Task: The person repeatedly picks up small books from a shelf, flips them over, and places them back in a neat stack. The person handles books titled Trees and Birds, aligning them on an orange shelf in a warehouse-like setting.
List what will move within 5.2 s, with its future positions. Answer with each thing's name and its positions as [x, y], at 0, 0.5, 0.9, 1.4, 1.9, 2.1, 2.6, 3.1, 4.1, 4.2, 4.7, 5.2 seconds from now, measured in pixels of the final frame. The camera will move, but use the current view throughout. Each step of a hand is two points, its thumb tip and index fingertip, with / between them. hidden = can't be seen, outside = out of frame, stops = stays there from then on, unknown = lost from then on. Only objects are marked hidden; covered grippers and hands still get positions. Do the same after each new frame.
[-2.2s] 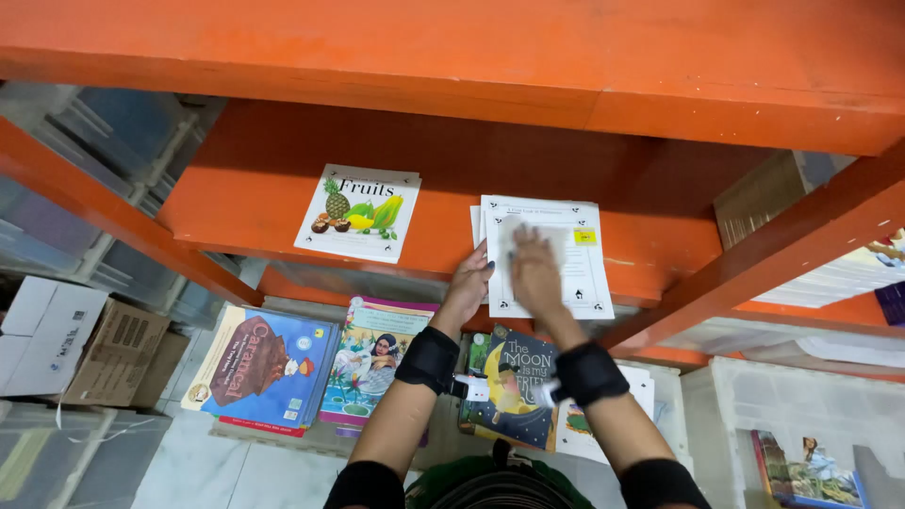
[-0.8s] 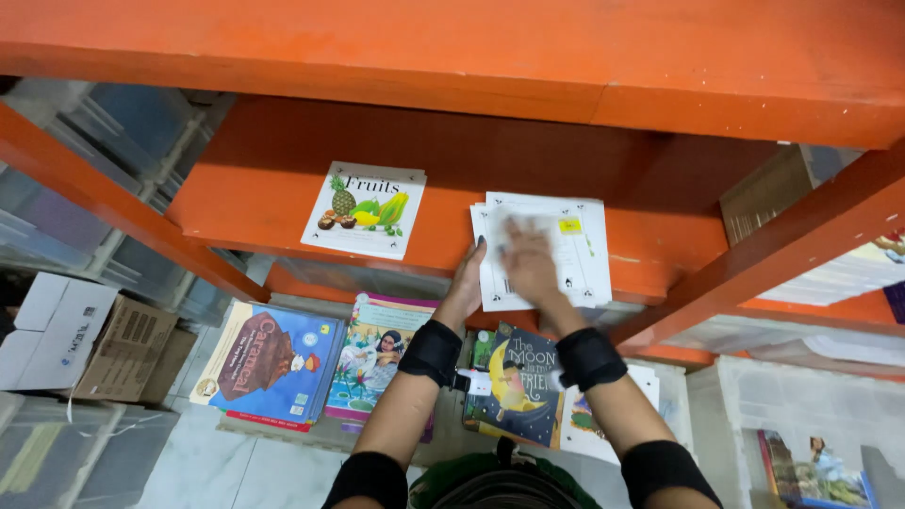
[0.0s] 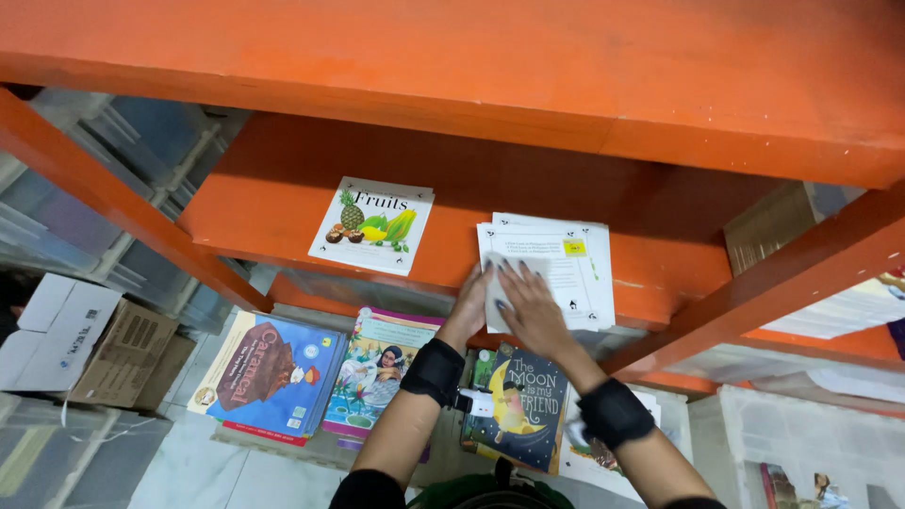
white Trees book: [537, 277] [542, 278] [551, 280] [556, 272] [576, 278] [562, 278] [550, 267] [554, 267] [573, 268] [574, 265] [467, 216] [380, 231]
white wiping cloth: [512, 283] [526, 270] [588, 277] [541, 295] [655, 256] [658, 244] [542, 251] [512, 254] [661, 269] stops
left hand: [491, 264]/[497, 257] [495, 273]/[496, 257] [495, 276]/[496, 261] [512, 258]/[523, 248] [513, 279]/[515, 266] [505, 276]/[513, 268] [497, 293]/[505, 261] [501, 290]/[504, 263] [509, 253]/[495, 214] [512, 264]/[490, 231] [394, 266]/[377, 238] [320, 256]/[308, 223]
right hand: [499, 305]/[499, 268] [510, 285]/[523, 251] [571, 287]/[580, 256] [543, 322]/[534, 279] [646, 257]/[639, 245] [646, 249]/[652, 238] [526, 275]/[526, 248] [502, 276]/[502, 247] [626, 283]/[631, 282] [612, 288]/[617, 286] [501, 271]/[513, 248] [407, 257]/[423, 234]

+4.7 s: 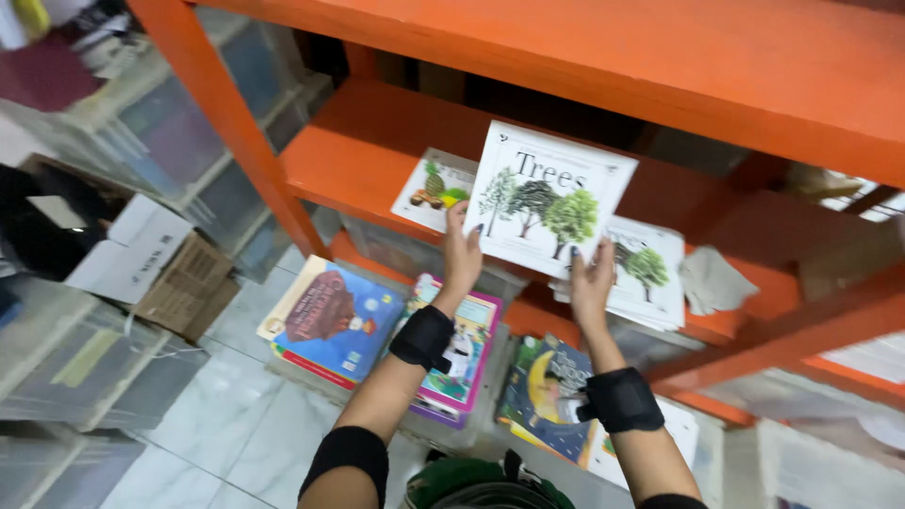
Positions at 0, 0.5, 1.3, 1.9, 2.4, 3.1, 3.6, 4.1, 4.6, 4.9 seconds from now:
white Trees book: [549, 199] [454, 205] [449, 202] [448, 200] [458, 205] stops
white wiping cloth: [714, 281] [714, 281] [714, 281] [714, 281] [726, 299] [665, 258] [654, 260] [651, 264] [654, 256] [573, 268]
left hand: [476, 230]/[467, 201] [401, 216]/[396, 185] [406, 225]/[406, 189] [400, 220]/[402, 195] [470, 236]/[479, 220] [589, 286]/[571, 252] [585, 292]/[561, 269] [592, 290]/[596, 282] [579, 294]/[581, 276] [566, 257]/[577, 262]
right hand: [575, 251]/[590, 232] [480, 231]/[498, 214] [468, 252]/[479, 223] [473, 250]/[480, 230] [689, 280]/[694, 264] [663, 276]/[680, 258] [631, 264]/[647, 242] [629, 272]/[648, 256] [636, 262]/[648, 238] [575, 288]/[581, 256]

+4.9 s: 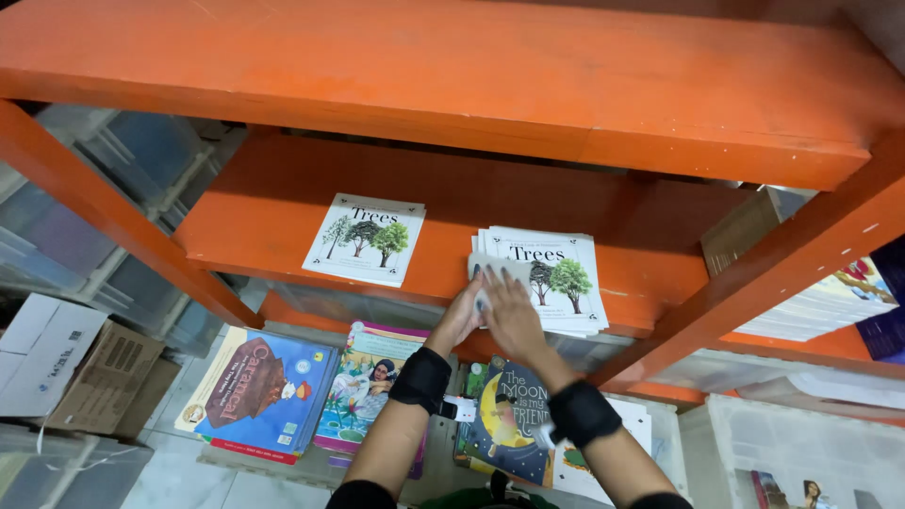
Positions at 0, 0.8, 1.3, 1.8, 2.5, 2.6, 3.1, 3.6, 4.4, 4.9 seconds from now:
white Trees book: [544, 279] [538, 274] [532, 280] [532, 277] [531, 277] [530, 275] [531, 283] [523, 278] [528, 278] [531, 279]
white wiping cloth: [498, 277] [522, 251] [503, 260] [533, 269] [514, 291] [547, 287] [494, 281] [576, 281] [508, 273] [541, 265]
left hand: [477, 274]/[492, 275] [497, 304]/[482, 265] [480, 274]/[490, 276] [488, 285]/[486, 268] [490, 293]/[485, 270] [490, 295]/[484, 270] [470, 274]/[481, 279] [481, 283]/[483, 275] [489, 307]/[463, 263] [493, 308]/[472, 257]
right hand: [489, 304]/[489, 271] [499, 269]/[497, 239] [489, 280]/[492, 253] [515, 286]/[520, 257] [497, 315]/[493, 284] [535, 306]/[535, 279] [475, 305]/[478, 274] [548, 286]/[569, 263] [488, 289]/[492, 269] [513, 271]/[526, 249]

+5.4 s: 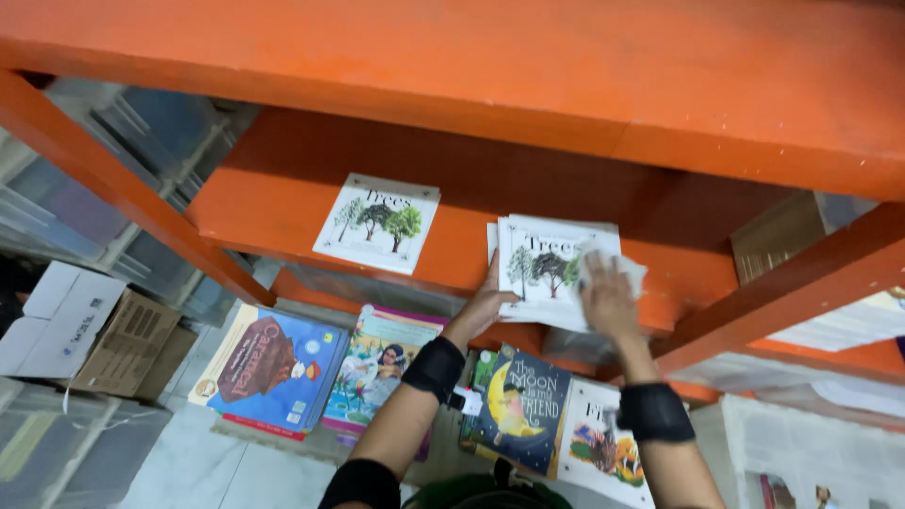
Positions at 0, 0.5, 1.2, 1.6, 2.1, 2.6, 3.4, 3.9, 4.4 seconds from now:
white wiping cloth: [609, 273] [545, 235] [573, 273] [559, 251] [603, 270] [535, 295] [556, 281] [536, 247] [607, 246]
left hand: [518, 299]/[499, 247] [520, 297]/[502, 249] [522, 296]/[503, 249] [516, 273]/[503, 249] [498, 260]/[515, 264] [510, 276]/[507, 258] [513, 280]/[508, 256] [514, 282]/[505, 256] [512, 275]/[514, 255]
right hand: [575, 289]/[579, 259] [521, 244]/[530, 214] [544, 283]/[549, 252] [533, 257]/[545, 232] [568, 282]/[580, 251] [514, 318]/[517, 281] [532, 299]/[534, 265] [513, 258]/[518, 228] [578, 248]/[589, 225]

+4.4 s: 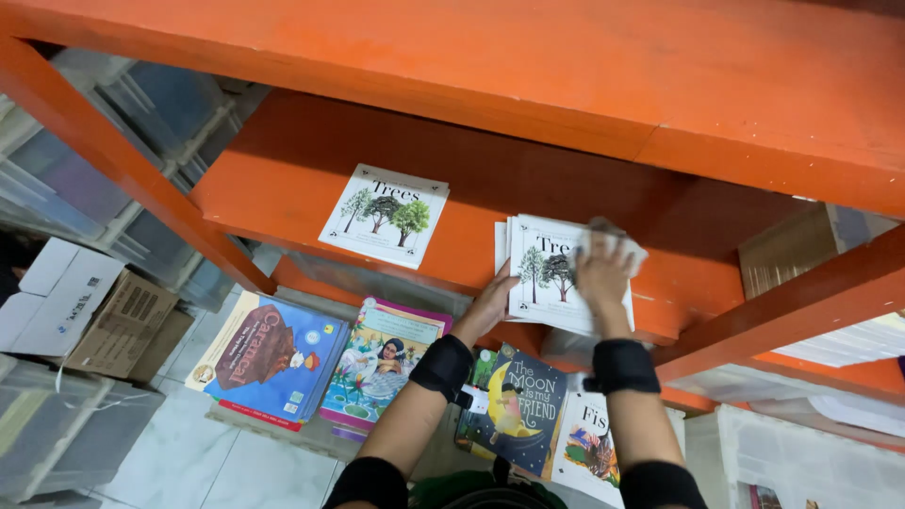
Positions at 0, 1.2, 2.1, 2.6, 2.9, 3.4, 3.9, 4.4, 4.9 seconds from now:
white Trees book: [570, 274] [569, 273] [592, 263] [567, 306] [571, 298] stops
white wiping cloth: [611, 250] [615, 275] [636, 288] [657, 280] [537, 295] [556, 268] [617, 274] [585, 295] [549, 289]
left hand: [516, 277]/[518, 256] [526, 282]/[521, 254] [548, 275]/[533, 245] [515, 298]/[524, 283] [510, 298]/[519, 276] [517, 297]/[517, 272] [517, 299]/[520, 269] [511, 293]/[513, 273] [518, 301]/[514, 273]
right hand: [582, 251]/[593, 229] [584, 286]/[595, 254] [633, 307]/[633, 284] [648, 298]/[640, 288] [511, 315]/[508, 282] [527, 270]/[540, 242] [589, 275]/[606, 250] [560, 307]/[569, 276] [526, 301]/[531, 270]

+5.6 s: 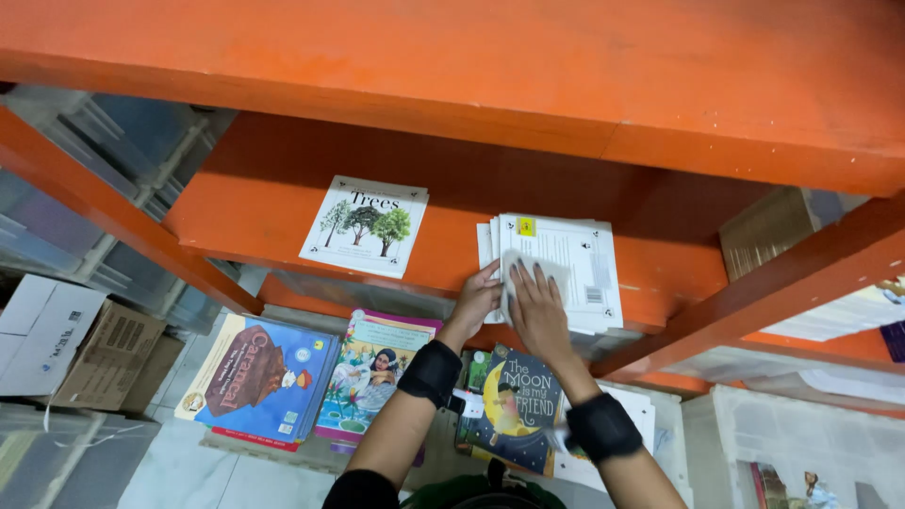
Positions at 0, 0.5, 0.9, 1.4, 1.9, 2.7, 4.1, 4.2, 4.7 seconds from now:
white Trees book: [554, 273] [556, 270] [554, 269] [553, 267] [554, 267] [556, 270] [568, 274] [580, 250] [582, 291]
white wiping cloth: [533, 281] [577, 270] [592, 260] [536, 244] [527, 243] [546, 252] [544, 284] [589, 269] [691, 263]
left hand: [506, 285]/[501, 258] [505, 285]/[500, 258] [502, 284]/[490, 253] [504, 280]/[493, 250] [504, 281]/[493, 253] [501, 286]/[496, 258] [514, 248]/[535, 250] [530, 246]/[549, 235] [508, 290]/[513, 278]
right hand: [514, 296]/[517, 265] [548, 275]/[562, 248] [562, 262]/[573, 234] [510, 257]/[517, 228] [506, 250]/[516, 221] [518, 258]/[525, 227] [549, 308]/[535, 259] [598, 289]/[595, 250] [676, 271]/[685, 257]

